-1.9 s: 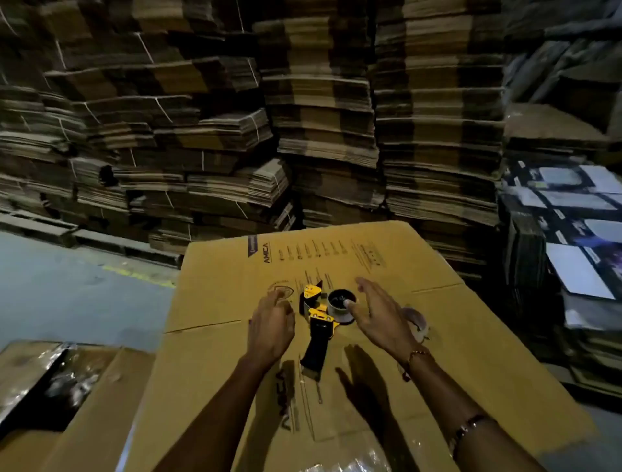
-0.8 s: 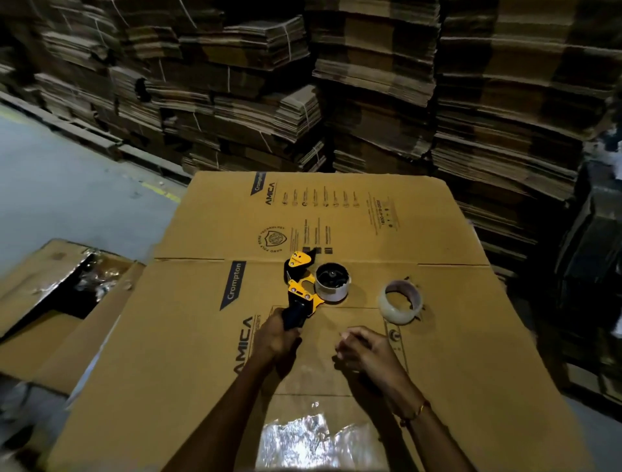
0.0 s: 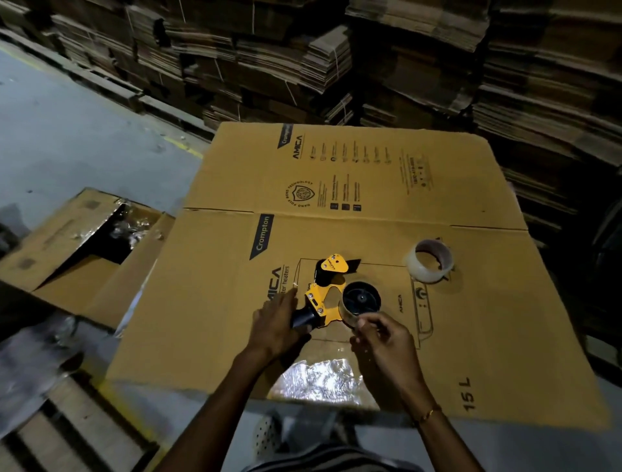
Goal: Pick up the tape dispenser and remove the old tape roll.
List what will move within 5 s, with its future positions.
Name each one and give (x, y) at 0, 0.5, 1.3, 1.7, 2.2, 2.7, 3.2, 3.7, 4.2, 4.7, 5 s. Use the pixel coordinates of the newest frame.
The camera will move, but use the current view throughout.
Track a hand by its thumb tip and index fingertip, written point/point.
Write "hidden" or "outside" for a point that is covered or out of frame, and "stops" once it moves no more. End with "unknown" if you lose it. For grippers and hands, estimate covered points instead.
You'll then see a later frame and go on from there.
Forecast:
yellow and black tape dispenser: (325, 298) (326, 301) (327, 312) (306, 312) (287, 296) (312, 290) (312, 296) (307, 323) (309, 342) (307, 343) (310, 338)
nearly empty white tape roll: (361, 302) (359, 306) (359, 326) (351, 318) (323, 296) (344, 311) (342, 320) (323, 351) (325, 371) stops
left hand: (312, 325)/(295, 286) (328, 324)/(314, 303) (316, 344)/(318, 309) (316, 333)/(305, 308) (289, 303)/(286, 293) (309, 305)/(312, 269) (337, 354)/(326, 305) (331, 366)/(324, 317) (337, 391)/(330, 341) (335, 401)/(327, 332) (333, 392)/(330, 333)
right hand: (363, 325)/(356, 322) (349, 323)/(369, 286) (345, 343)/(372, 300) (335, 330)/(368, 289) (311, 316)/(333, 274) (331, 335)/(349, 287) (325, 336)/(351, 293) (316, 361)/(326, 314) (313, 374)/(335, 334) (299, 390)/(335, 331) (307, 385)/(333, 336)

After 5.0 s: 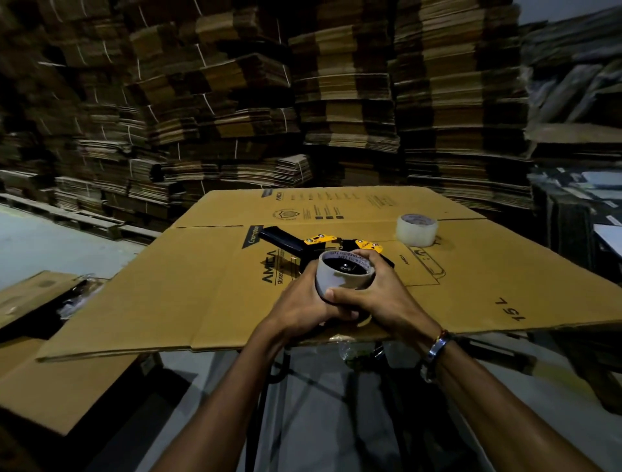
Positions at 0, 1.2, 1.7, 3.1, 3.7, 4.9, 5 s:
yellow and black tape dispenser: (321, 247) (315, 246) (317, 246) (316, 242) (307, 239) stops
nearly empty white tape roll: (345, 274) (335, 267) (338, 269) (333, 263) (331, 261) (325, 258) (324, 258)
left hand: (359, 318)/(340, 259) (350, 295)/(329, 260) (354, 304)/(334, 258) (349, 292)/(335, 256) (346, 285)/(326, 255) (352, 291)/(327, 251) (348, 289)/(328, 248)
right hand: (326, 297)/(344, 257) (310, 285)/(355, 245) (313, 294)/(343, 252) (310, 279)/(336, 243) (306, 265)/(334, 242) (304, 269)/(328, 232) (306, 270)/(326, 234)

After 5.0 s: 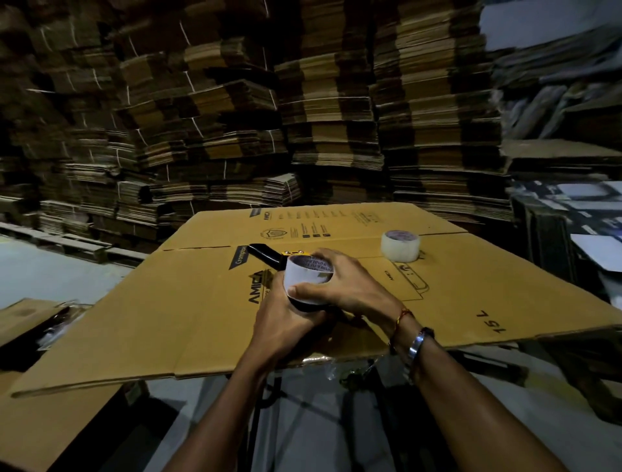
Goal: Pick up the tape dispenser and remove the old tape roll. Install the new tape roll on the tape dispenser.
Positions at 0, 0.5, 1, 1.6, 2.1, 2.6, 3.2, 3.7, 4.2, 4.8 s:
yellow and black tape dispenser: (289, 257) (286, 260) (285, 263) (286, 260) (284, 261) (282, 265) (282, 263) (289, 268) (302, 273) (309, 260)
nearly empty white tape roll: (309, 277) (311, 277) (309, 276) (310, 274) (311, 274) (309, 275) (310, 274) (321, 261) (363, 256) (402, 292)
left hand: (334, 308)/(314, 268) (331, 308)/(304, 273) (324, 309)/(303, 282) (326, 306)/(305, 272) (332, 308)/(303, 274) (319, 306)/(301, 284) (325, 306)/(303, 282) (331, 312)/(302, 275) (342, 309)/(303, 274) (338, 302)/(302, 268)
right hand: (291, 290)/(311, 253) (284, 278)/(308, 257) (281, 284)/(333, 250) (285, 287)/(322, 255) (289, 282)/(320, 256) (282, 281)/(330, 254) (286, 285)/(325, 255) (302, 262)/(327, 257) (340, 263)/(376, 237) (382, 312)/(401, 277)

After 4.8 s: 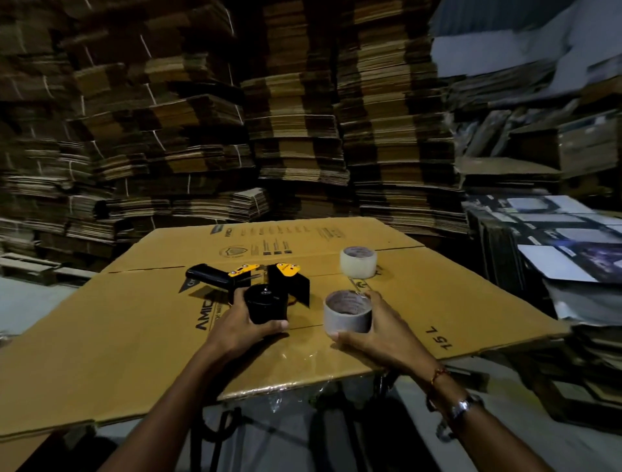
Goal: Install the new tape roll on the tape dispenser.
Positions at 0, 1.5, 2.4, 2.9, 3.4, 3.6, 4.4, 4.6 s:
yellow and black tape dispenser: (255, 283) (260, 269) (160, 337) stops
thicker clear tape roll: (359, 262) (361, 254) (293, 290) (270, 300) (288, 307) (284, 302) (274, 305) (284, 303)
left hand: (288, 325)/(254, 289) (285, 324)/(259, 281) (299, 324)/(259, 265) (284, 324)/(247, 268) (296, 338)/(251, 269) (294, 322)/(247, 263) (282, 334)/(228, 277) (276, 338)/(247, 292)
right hand: (331, 334)/(353, 295) (366, 254)/(369, 259) (282, 287)/(299, 285) (263, 321)/(293, 264) (266, 316)/(297, 281) (274, 318)/(299, 276) (254, 334)/(294, 285) (266, 325)/(311, 278)

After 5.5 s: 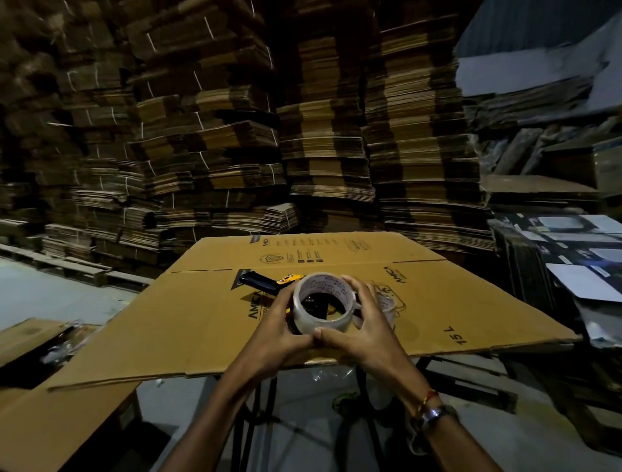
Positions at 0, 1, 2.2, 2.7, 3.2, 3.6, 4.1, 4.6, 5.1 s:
thicker clear tape roll: (324, 304) (336, 283) (312, 296) (310, 296) stops
left hand: (333, 336)/(317, 281) (306, 317)/(284, 281) (322, 333)/(295, 297) (323, 332)/(296, 283) (319, 333)/(295, 284) (322, 333)/(298, 289) (321, 334)/(299, 294) stops
right hand: (312, 330)/(335, 277) (331, 276)/(352, 264) (297, 322)/(322, 271) (299, 323)/(317, 269) (296, 325)/(313, 271) (297, 324)/(314, 271) (301, 325)/(313, 273) (299, 327)/(314, 276) (296, 325)/(321, 272)

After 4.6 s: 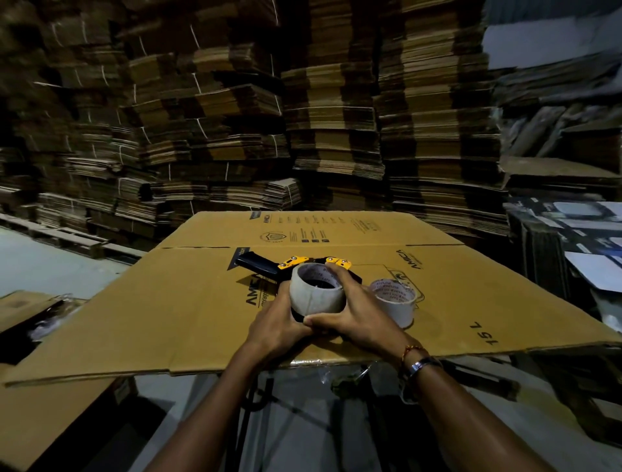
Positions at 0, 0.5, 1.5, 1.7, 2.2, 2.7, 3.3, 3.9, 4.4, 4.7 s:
left hand: (332, 326)/(303, 281) (331, 325)/(305, 283) (328, 326)/(306, 274) (320, 330)/(303, 274) (316, 331)/(301, 276) (317, 325)/(297, 289) (312, 329)/(295, 285) stops
right hand: (305, 319)/(323, 260) (302, 317)/(332, 256) (297, 319)/(324, 269) (295, 322)/(318, 268) (294, 325)/(314, 267) (299, 321)/(320, 270) (298, 323)/(317, 269) (297, 323)/(319, 269) (299, 321)/(322, 273) (297, 321)/(322, 276)

